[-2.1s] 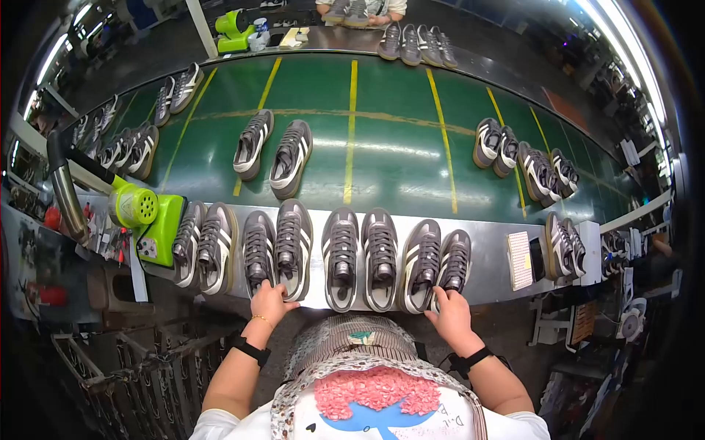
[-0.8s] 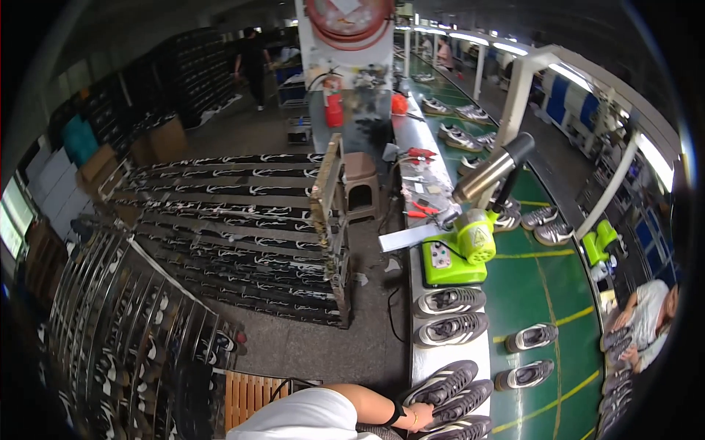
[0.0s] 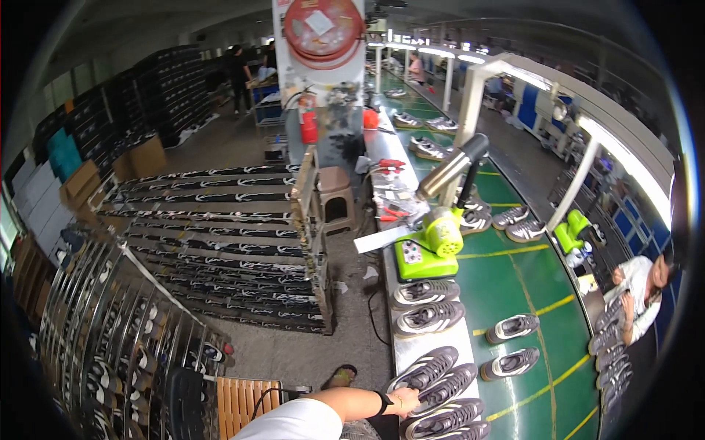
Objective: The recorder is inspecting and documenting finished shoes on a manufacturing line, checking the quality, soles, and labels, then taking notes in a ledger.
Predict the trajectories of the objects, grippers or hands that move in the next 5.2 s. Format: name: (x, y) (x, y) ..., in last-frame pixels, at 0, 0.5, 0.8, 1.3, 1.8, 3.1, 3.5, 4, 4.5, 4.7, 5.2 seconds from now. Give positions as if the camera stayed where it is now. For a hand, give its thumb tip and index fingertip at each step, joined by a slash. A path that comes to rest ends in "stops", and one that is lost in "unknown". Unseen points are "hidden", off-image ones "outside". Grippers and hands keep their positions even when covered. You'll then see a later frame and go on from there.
bunch of six grey sneakers: (443, 407) (463, 401) (491, 342) (264, 113) (194, 197) hidden (243, 178) stops
grey striped sneaker, left foot: (513, 328) (513, 328) (513, 328) (513, 328) (513, 328) (513, 328) (504, 368) (455, 390) (454, 386) (465, 380) (490, 392)
grey striped sneaker, right foot: (510, 364) (510, 364) (510, 364) (510, 364) (510, 364) (510, 364) (527, 383) (461, 417) (463, 422) (471, 425) (494, 430)
left hand: (402, 415)/(412, 406) (420, 410)/(419, 408) (398, 355)/(397, 351) (178, 158)/(169, 146) (141, 209)/(143, 199) (494, 360)/(502, 356) (461, 393)/(465, 389) (406, 416)/(411, 410) (421, 390)/(431, 388) (434, 386)/(438, 390) (454, 396)/(455, 404)
right hand: outside outside (466, 424)/(475, 422) (276, 148)/(295, 149) (174, 195)/(192, 197) outside (479, 410)/(498, 402) outside outside/(443, 439) outside/(444, 437) outside/(457, 436)

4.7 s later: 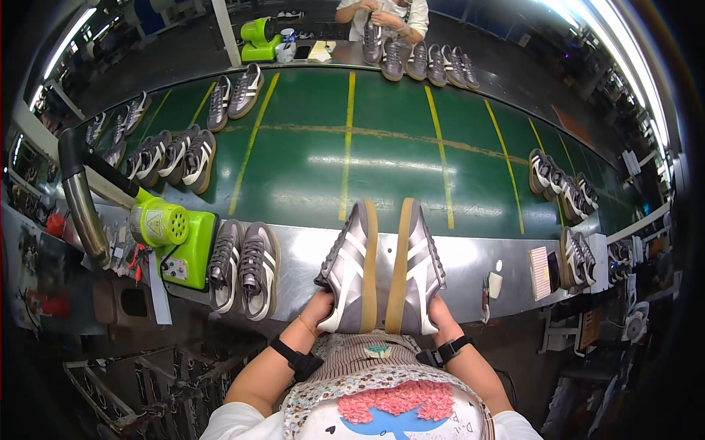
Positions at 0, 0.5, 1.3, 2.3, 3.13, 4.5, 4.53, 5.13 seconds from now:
grey striped sneaker, left foot: (350, 269) (376, 261) (409, 247) (402, 269) (398, 274) (399, 271) stops
grey striped sneaker, right foot: (414, 269) (433, 261) (469, 245) (466, 266) (468, 270) (466, 267) (466, 267) (459, 267)
left hand: (343, 289)/(350, 280) (366, 284)/(377, 279) (394, 296)/(397, 265) (375, 259)/(389, 258) (373, 253)/(385, 257) (380, 249)/(390, 252) (380, 249)/(391, 251) (382, 258)/(407, 259)
right hand: (416, 292)/(413, 279) (432, 283)/(420, 279) (483, 282)/(467, 266) (495, 265)/(477, 258) (493, 259)/(474, 259) (492, 259)/(473, 264) (493, 259)/(473, 264) (467, 263)/(449, 261)

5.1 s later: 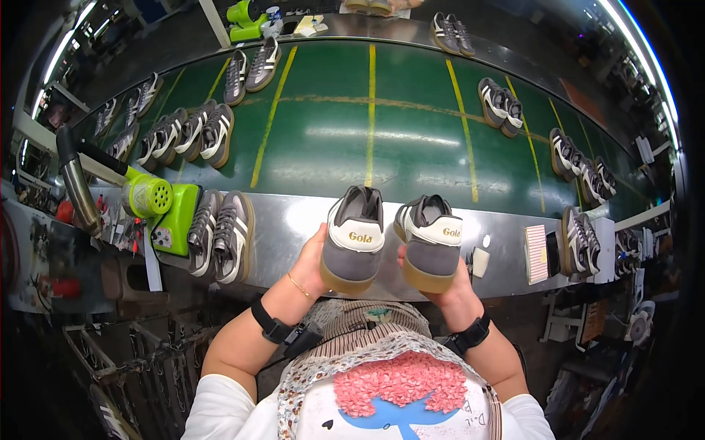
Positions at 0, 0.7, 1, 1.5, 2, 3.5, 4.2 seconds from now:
grey striped sneaker, left foot: (354, 239) (369, 244) (373, 243) (372, 233) (385, 232) (468, 110) (468, 110)
grey striped sneaker, right foot: (430, 242) (421, 252) (424, 250) (405, 237) (417, 223) (491, 115) (491, 115)
grey striped sneaker, left foot: (204, 232) (204, 232) (204, 232) (204, 232) (204, 232) (203, 249) (261, 229)
grey striped sneaker, right foot: (233, 236) (233, 236) (233, 236) (233, 236) (233, 236) (245, 230) (324, 217)
left hand: (339, 226)/(366, 229) (359, 237)/(379, 232) (359, 232)/(381, 229) (349, 259)/(353, 249) (332, 277)/(335, 271) (209, 270)/(215, 262) (264, 265)/(264, 237)
right hand: (440, 239)/(417, 234) (441, 246)/(415, 237) (440, 243)/(418, 235) (415, 270)/(418, 258) (396, 286)/(402, 273) (270, 252)/(264, 241) (352, 246)/(348, 222)

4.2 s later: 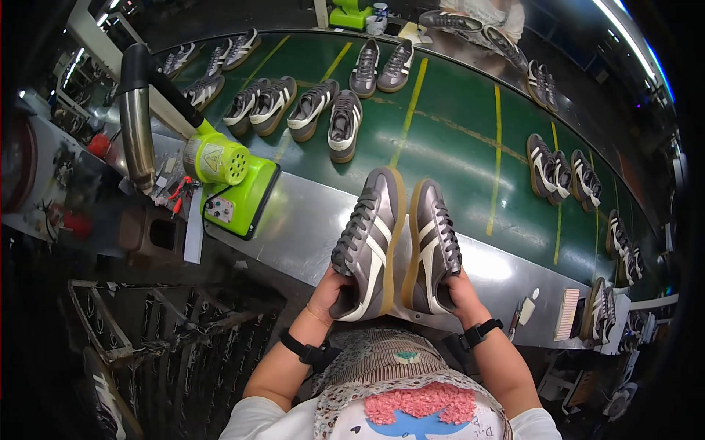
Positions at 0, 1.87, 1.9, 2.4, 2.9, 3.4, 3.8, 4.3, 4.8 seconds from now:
grey striped sneaker, left foot: (369, 244) (310, 268) (324, 267) (408, 265) (407, 264) (411, 254) (461, 269) (462, 277) (457, 262)
grey striped sneaker, right foot: (432, 247) (439, 256) (441, 257) (452, 272) (451, 272) (473, 267) (471, 278) (470, 278) (473, 263)
left hand: (354, 281)/(358, 249) (300, 294)/(291, 264) (318, 293)/(307, 262) (388, 275)/(382, 256) (390, 265)/(386, 256) (382, 243)/(402, 248) (429, 274)/(429, 249) (425, 283)/(423, 261) (436, 308)/(410, 256)
right hand: (441, 280)/(440, 253) (450, 274)/(449, 258) (453, 276)/(451, 259) (451, 295)/(465, 273) (459, 281)/(456, 272) (483, 264)/(461, 260) (470, 291)/(475, 281) stops

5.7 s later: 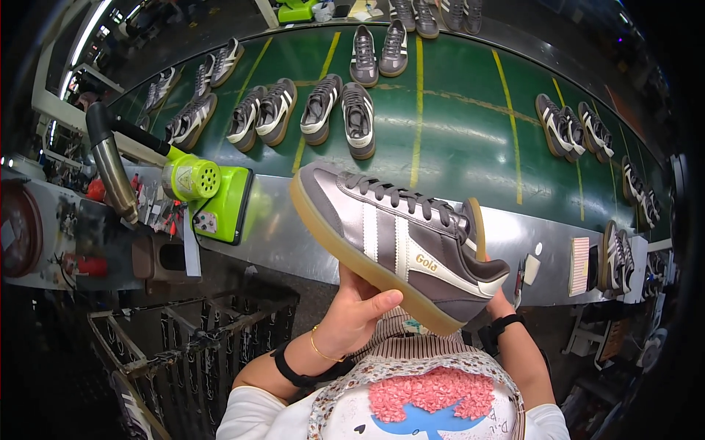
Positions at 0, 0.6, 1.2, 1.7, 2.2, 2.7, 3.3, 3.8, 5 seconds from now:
grey striped sneaker, left foot: (394, 246) (400, 250) (442, 253) (527, 255) (555, 245) (373, 255) (279, 217) (281, 184) (281, 184)
grey striped sneaker, right foot: (471, 231) (465, 234) (481, 240) (501, 243) (501, 243) (481, 242) (323, 204) (310, 183) (310, 183)
pair of grey striped sneakers: (415, 16) (415, 16) (415, 16) (415, 16) (415, 16) (415, 16) (415, 16) (428, 159) (397, 208)
pair of grey striped sneakers: (463, 13) (463, 13) (463, 13) (463, 13) (463, 13) (463, 13) (463, 13) (500, 156) (482, 218)
left hand: (399, 295)/(377, 241) (392, 288)/(370, 247) (394, 270)/(381, 222) (436, 231)/(444, 213) (479, 234)/(476, 215) (337, 256)/(339, 241) (256, 235)/(247, 217) (417, 127)/(407, 108) (390, 243)/(400, 248)
right hand: (475, 270)/(479, 252) (473, 264)/(476, 252) (490, 252)/(488, 241) (548, 272)/(550, 269) (553, 277)/(554, 274) (469, 257)/(482, 238) (337, 234)/(342, 211) (501, 139)/(517, 121) (479, 279)/(478, 280)

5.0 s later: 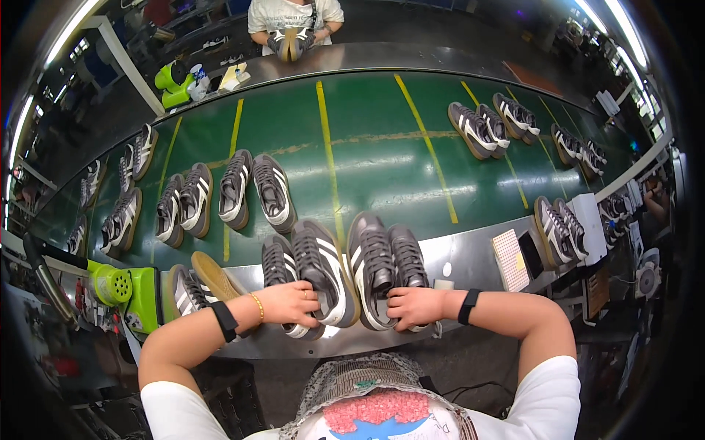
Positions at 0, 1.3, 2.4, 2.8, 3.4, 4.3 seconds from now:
pair of grey striped sneakers: (388, 271) (572, 333) hidden hidden hidden hidden
left hand: (304, 319)/(315, 321) (461, 286)/(461, 267) unknown
right hand: (407, 323)/(405, 324) (552, 402)/(557, 381) unknown

